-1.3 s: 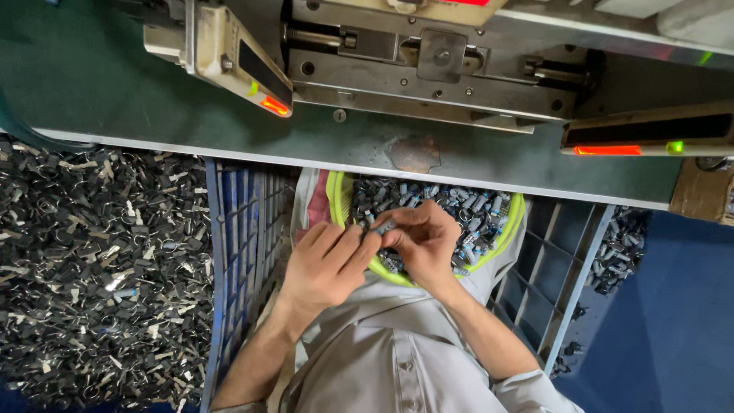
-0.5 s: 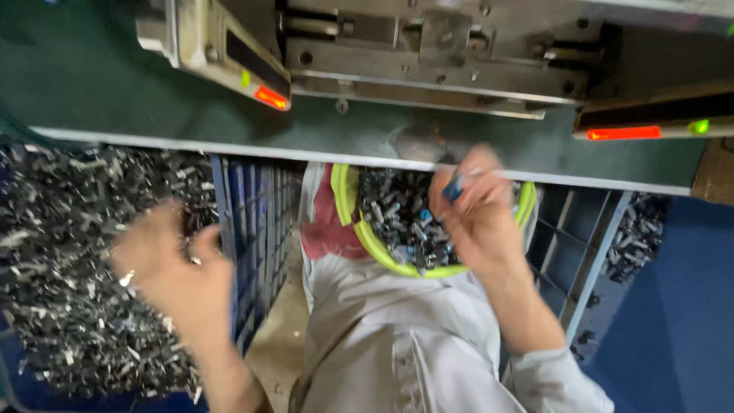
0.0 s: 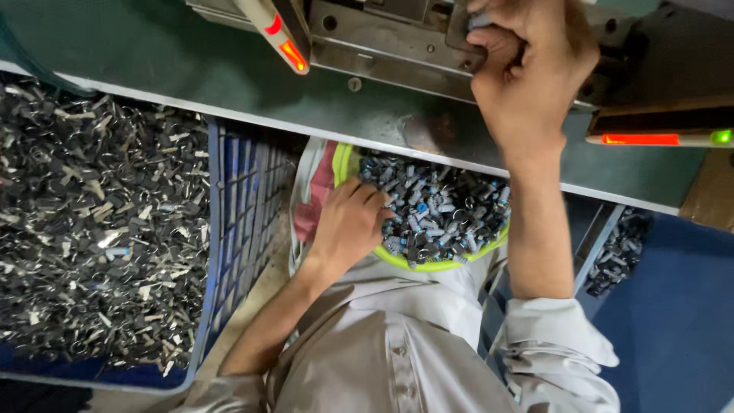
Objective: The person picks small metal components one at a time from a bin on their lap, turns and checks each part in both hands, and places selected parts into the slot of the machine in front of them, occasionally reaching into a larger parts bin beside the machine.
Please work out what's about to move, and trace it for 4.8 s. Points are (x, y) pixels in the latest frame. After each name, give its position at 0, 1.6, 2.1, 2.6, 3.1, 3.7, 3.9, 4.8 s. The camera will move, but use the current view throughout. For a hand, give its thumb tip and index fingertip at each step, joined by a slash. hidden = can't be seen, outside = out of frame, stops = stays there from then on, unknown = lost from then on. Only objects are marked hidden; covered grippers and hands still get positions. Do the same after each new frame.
small grey metal component with blue tip: hidden hidden (404, 194) (462, 3) hidden hidden hidden hidden
small grey metal component with blue tip: hidden hidden hidden hidden hidden (445, 167) (444, 172) (495, 14)

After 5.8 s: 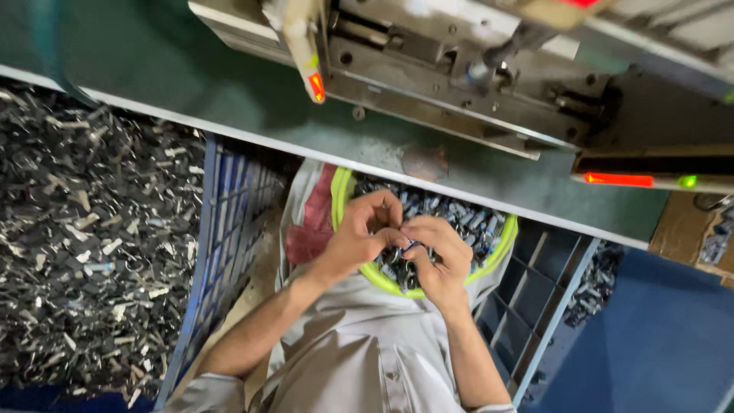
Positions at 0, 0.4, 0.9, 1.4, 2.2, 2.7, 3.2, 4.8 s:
small grey metal component with blue tip: (409, 244) (417, 240) (427, 238) (480, 75) (475, 76) hidden hidden hidden
small grey metal component with blue tip: hidden hidden hidden hidden (404, 242) (477, 165) hidden hidden
left hand: (400, 239)/(394, 229) (394, 238)/(393, 233) (376, 250)/(383, 248) (376, 249)/(372, 235) (386, 247)/(384, 238) (357, 262)/(363, 251) (371, 229)/(371, 223) (334, 247)/(337, 244)
right hand: (410, 246)/(414, 232) (419, 241)/(433, 234) (428, 243)/(440, 226) (501, 76)/(503, 65) (399, 246)/(430, 243) (475, 153)/(492, 148) (496, 153)/(478, 122) (499, 79)/(480, 97)

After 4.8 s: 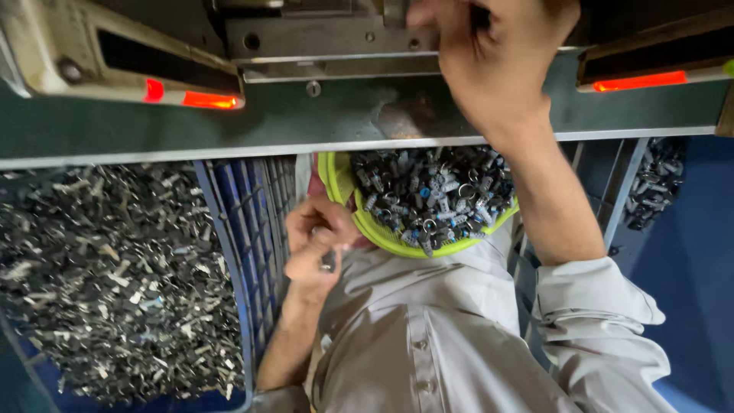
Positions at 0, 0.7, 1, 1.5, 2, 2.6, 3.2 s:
small grey metal component with blue tip: hidden (399, 231) (401, 221) outside outside outside hidden
small grey metal component with blue tip: hidden hidden hidden (290, 231) (309, 221) (395, 188) (453, 163)
left hand: (329, 232)/(335, 226) (393, 248)/(395, 214) (391, 227)/(400, 202) (307, 226)/(306, 183) (258, 271)/(309, 154) (377, 211)/(367, 194) (258, 343)/(256, 322)
right hand: outside/(427, 13) (403, 231)/(386, 211) (403, 216)/(382, 209) outside (465, 70)/(441, 68) (390, 200)/(407, 174) (455, 138)/(476, 137)

